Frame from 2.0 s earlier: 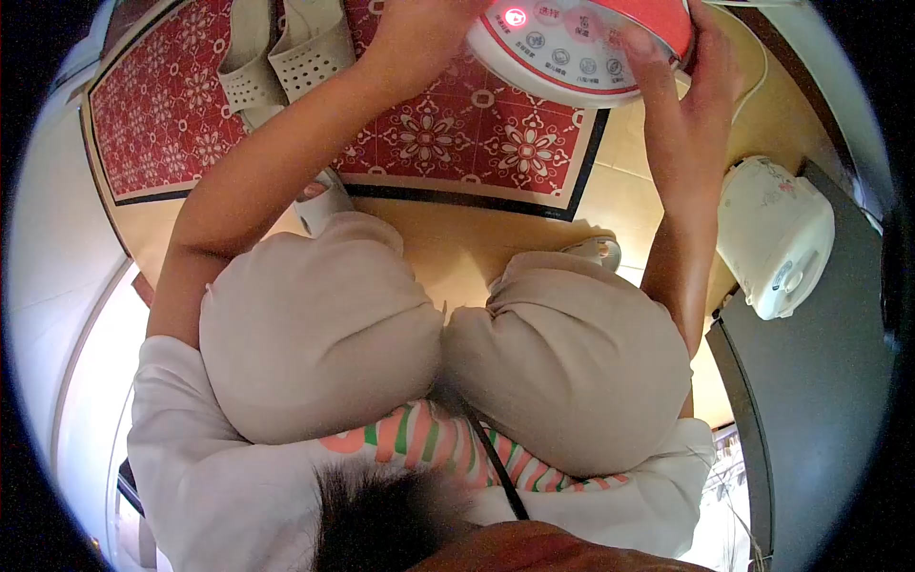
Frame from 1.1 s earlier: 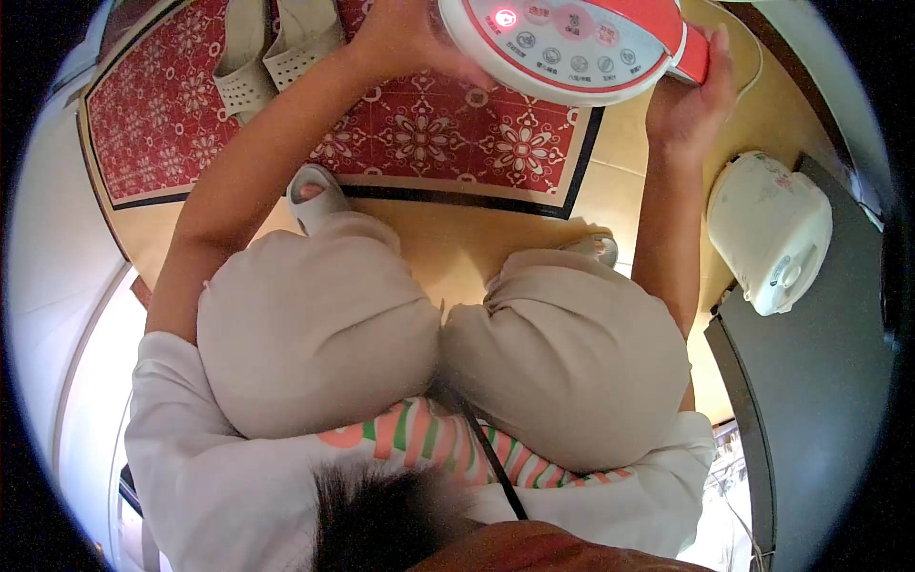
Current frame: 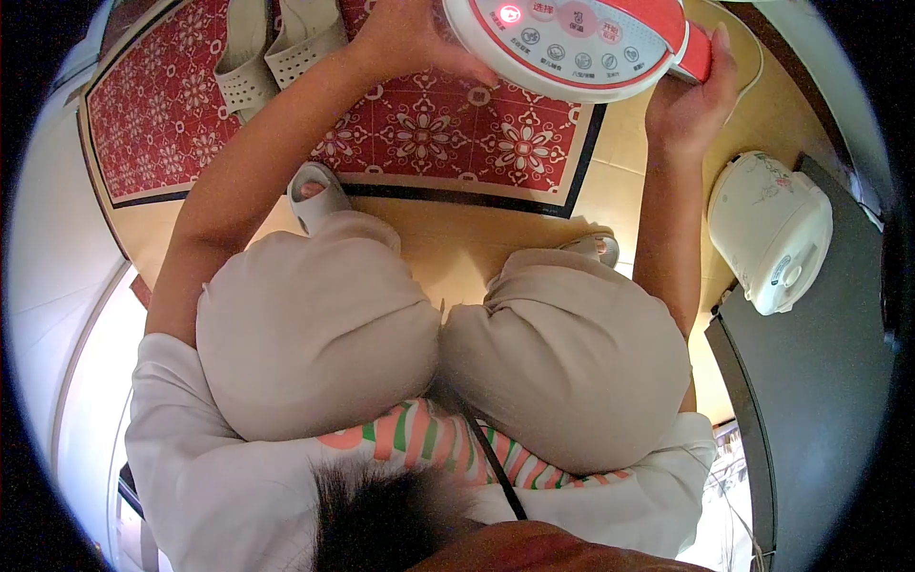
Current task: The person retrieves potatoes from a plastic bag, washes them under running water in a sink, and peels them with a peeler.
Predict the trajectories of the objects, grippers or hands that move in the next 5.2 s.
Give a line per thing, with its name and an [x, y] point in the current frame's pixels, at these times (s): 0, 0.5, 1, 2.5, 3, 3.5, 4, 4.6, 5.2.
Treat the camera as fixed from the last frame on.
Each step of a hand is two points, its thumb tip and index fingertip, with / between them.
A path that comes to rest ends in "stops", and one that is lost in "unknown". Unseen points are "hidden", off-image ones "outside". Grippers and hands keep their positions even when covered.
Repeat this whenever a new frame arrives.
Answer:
right hand: [727, 47]/[690, 22] [732, 53]/[691, 23] [730, 49]/[688, 19] [537, 118]/[538, 78] [530, 111]/[534, 83] [527, 114]/[541, 71] [531, 117]/[543, 76] [530, 117]/[542, 79] [590, 223]/[578, 209]

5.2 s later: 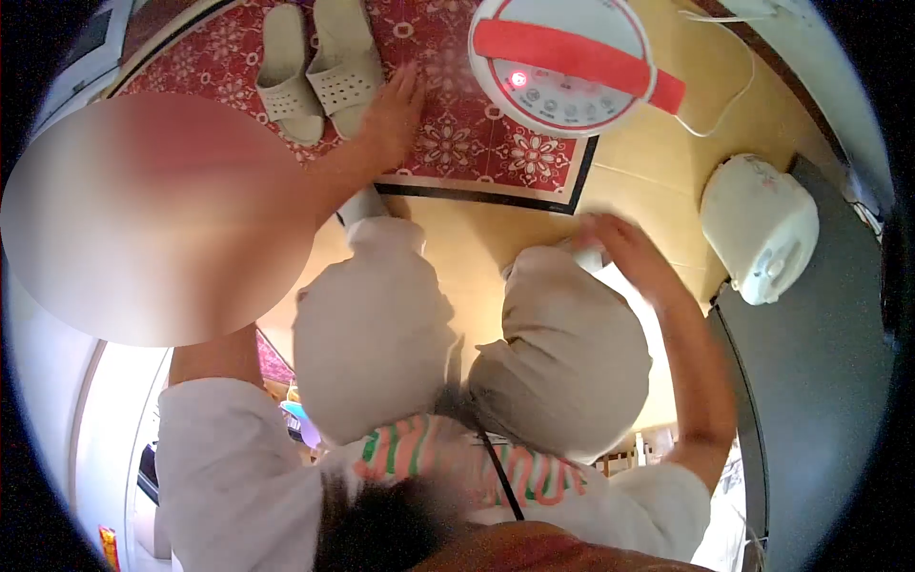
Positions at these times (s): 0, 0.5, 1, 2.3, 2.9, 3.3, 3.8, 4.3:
left hand: [413, 130]/[425, 93] [361, 561]/[341, 536] [393, 563]/[399, 557] [280, 494]/[284, 489] [252, 461]/[255, 459] [190, 444]/[192, 443] [163, 422]/[165, 421] [140, 410]/[142, 410]
right hand: [587, 222]/[579, 210] [498, 477]/[493, 461] unknown

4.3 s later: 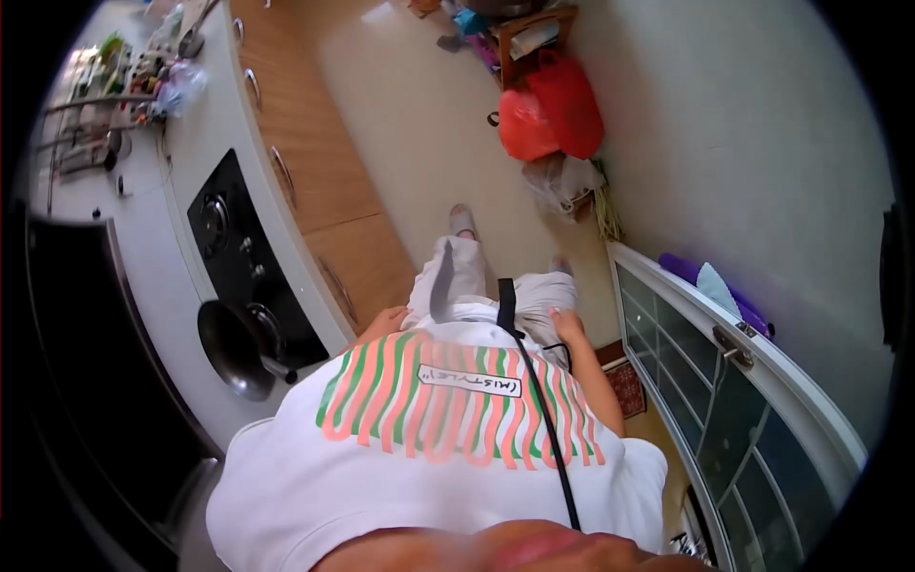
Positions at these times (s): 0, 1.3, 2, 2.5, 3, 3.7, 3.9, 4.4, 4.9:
red plastic bag: [525, 126] [529, 127] [562, 167] [590, 193] [578, 210] [583, 218] [582, 223] [581, 223] [571, 226]
red tote bag: [570, 104] [569, 97] [641, 182] [631, 223] [622, 236] [608, 253] [606, 265] [599, 262] [590, 256]
yellow bag with black handle: hidden [523, 69] [529, 99] [533, 108] [534, 113] stops
pink and white plastic bag: hidden hidden [506, 79] [510, 90] [510, 114] [514, 108] stops
left hand: [408, 307]/[415, 318] [524, 111]/[527, 79] [521, 114]/[526, 115] [518, 128]/[526, 124] [524, 142]/[528, 138] [529, 114]/[530, 110] [537, 104]/[535, 102] [539, 116]/[540, 115] [541, 116]/[544, 100]
right hand: [549, 311]/[559, 317] [531, 113]/[561, 97] [597, 163]/[604, 168] [604, 198]/[613, 204] [599, 216]/[607, 222] [590, 232]/[599, 240] [590, 243]/[598, 251] [584, 244]/[592, 245] [579, 236]/[585, 248]

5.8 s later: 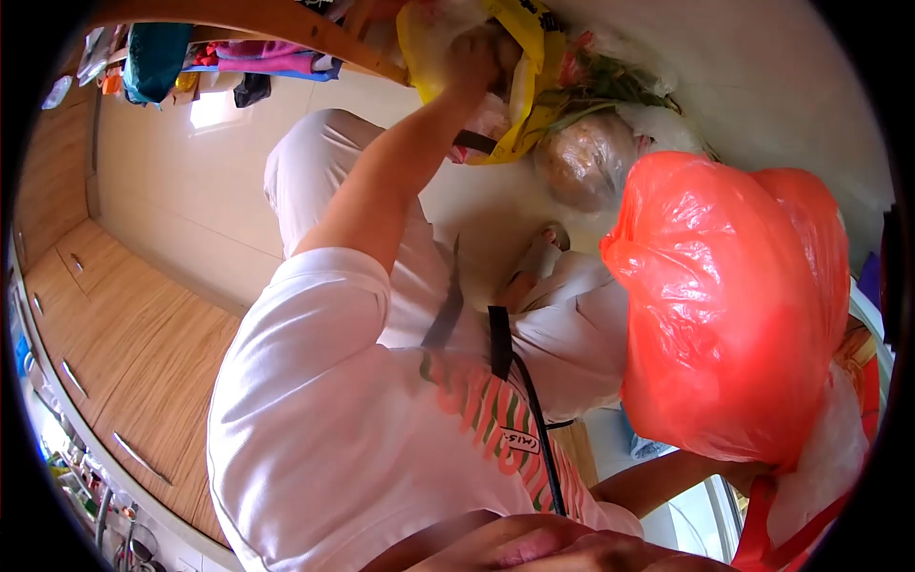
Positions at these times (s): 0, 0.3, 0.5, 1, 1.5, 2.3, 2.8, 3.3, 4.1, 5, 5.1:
red plastic bag: [729, 305] [728, 309] [729, 306] [723, 314] [718, 325] [715, 317] [708, 309] [741, 198] [637, 134] [652, 137] [652, 137]
red tote bag: [808, 486] [809, 488] [805, 492] [803, 498] [805, 487] [814, 496] [814, 472] [866, 352] [771, 119] [743, 240] [743, 240]
clear plastic potato bag: [457, 29] [461, 42] [458, 39] [455, 23] [451, 13] [448, 18] [471, 58] stops
long pale potato: hidden hidden hidden hidden hidden hidden [462, 39] [453, 88] [499, 187] [459, 186] [459, 186]
oval potato: hidden hidden hidden hidden hidden hidden [498, 45] [503, 86] [509, 149] hidden hidden
left hand: [489, 57]/[482, 48] [494, 104]/[503, 93] [503, 92]/[503, 80] [495, 88]/[493, 55] [502, 57]/[504, 29] [504, 66]/[508, 39] [465, 14]/[499, 18] [446, 49]/[470, 63] [516, 158]/[501, 125] [481, 166]/[469, 141] [481, 168]/[462, 133]
right hand: [788, 442]/[796, 452] [787, 442]/[796, 450] [784, 444]/[792, 451] [779, 451]/[787, 456] [779, 453]/[788, 455] [775, 462]/[785, 462] [784, 439]/[795, 436] [790, 253]/[808, 250] [675, 87]/[757, 94] [438, 125]/[420, 106] [454, 110]/[441, 95]

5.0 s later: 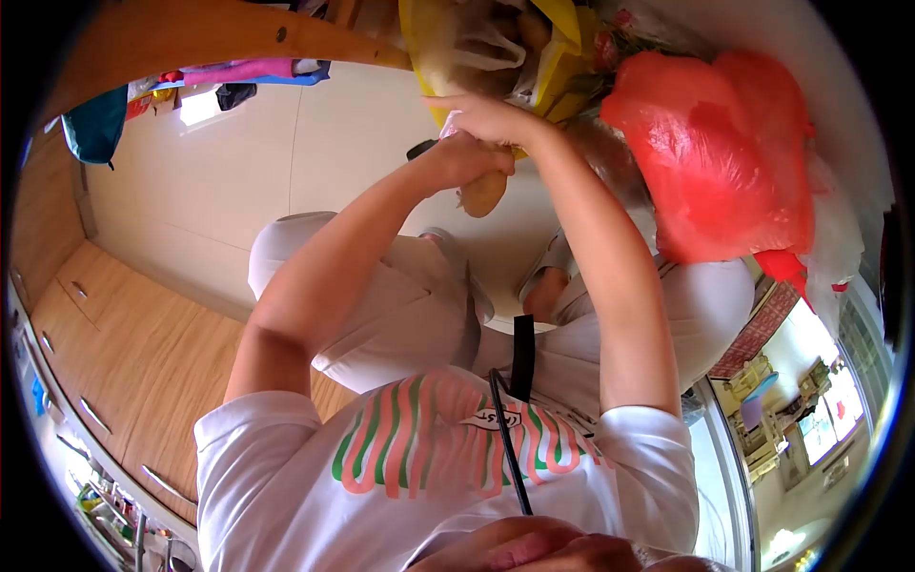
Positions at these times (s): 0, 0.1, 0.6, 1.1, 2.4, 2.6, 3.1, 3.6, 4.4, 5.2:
clear plastic potato bag: [489, 43] [489, 43] [493, 59] [486, 49] [442, 25] [450, 28] [469, 29] [474, 28] [483, 30] [468, 24]
long pale potato: [483, 190] [483, 190] [485, 195] [472, 159] [423, 74] [424, 76] [420, 91] [427, 97] [457, 92] [456, 105]
oval potato: hidden hidden hidden hidden [453, 50] [445, 53] [436, 57] [438, 65] [475, 58] [457, 51]
slender brown potato: hidden hidden hidden hidden [508, 38] [503, 60] hidden hidden hidden hidden
left hand: [509, 171]/[490, 135] [509, 172]/[481, 126] [513, 177]/[478, 117] [497, 137]/[449, 76] [394, 42]/[434, 32] [395, 46]/[425, 38] [388, 58]/[427, 39] [395, 67]/[429, 50] [431, 54]/[461, 48] [432, 69]/[383, 29]
right hand: [454, 120]/[430, 97] [470, 100]/[453, 82] [528, 136]/[531, 116] [510, 80]/[507, 70] [555, 51]/[550, 69] [513, 54]/[528, 59] [510, 85]/[522, 62] [558, 52]/[579, 30] outside outside

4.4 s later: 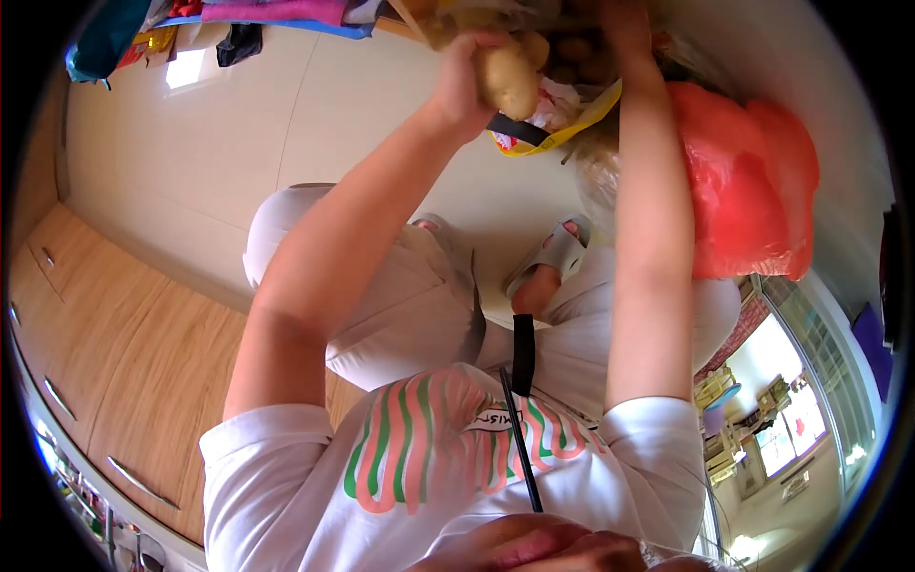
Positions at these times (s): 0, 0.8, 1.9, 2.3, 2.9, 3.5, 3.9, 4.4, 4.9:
red plastic bag: [743, 183] [743, 183] [743, 183] [743, 183] [743, 183] [743, 183] [743, 183] [724, 191] [617, 51]
yellow bag with black handle: [560, 69] [551, 62] [544, 43] [544, 43] [544, 43] [567, 59] [562, 70] stops
clear plastic potato bag: [550, 26] [542, 16] [508, 17] [508, 17] [508, 17] [537, 1] [577, 53] [577, 53] hidden
long pale potato: [506, 80] [517, 92] [479, 91] [532, 121] [511, 138] [458, 117] [483, 86] [483, 71] [424, 116]
oval potato: [532, 50] [531, 40] [522, 53] [594, 112] [601, 136] [536, 87] [559, 62] [570, 54] [486, 95]
brownish potato: hidden hidden [568, 28] [635, 73] [581, 55] [495, 28] [523, 4] outside [475, 40]
left hand: [493, 37]/[515, 37] [510, 51]/outside [462, 37]/[503, 24] [565, 48]/[597, 68] [541, 31]/[596, 81] [454, 10]/[504, 30] outside/[528, 17] outside [435, 27]/[483, 46]
right hand: outside outside [575, 25]/[559, 13] [635, 84]/[645, 50] [693, 71]/[655, 29] [564, 35]/[563, 23] [670, 175]/[709, 134] [814, 230]/[818, 219] [577, 50]/[603, 36]

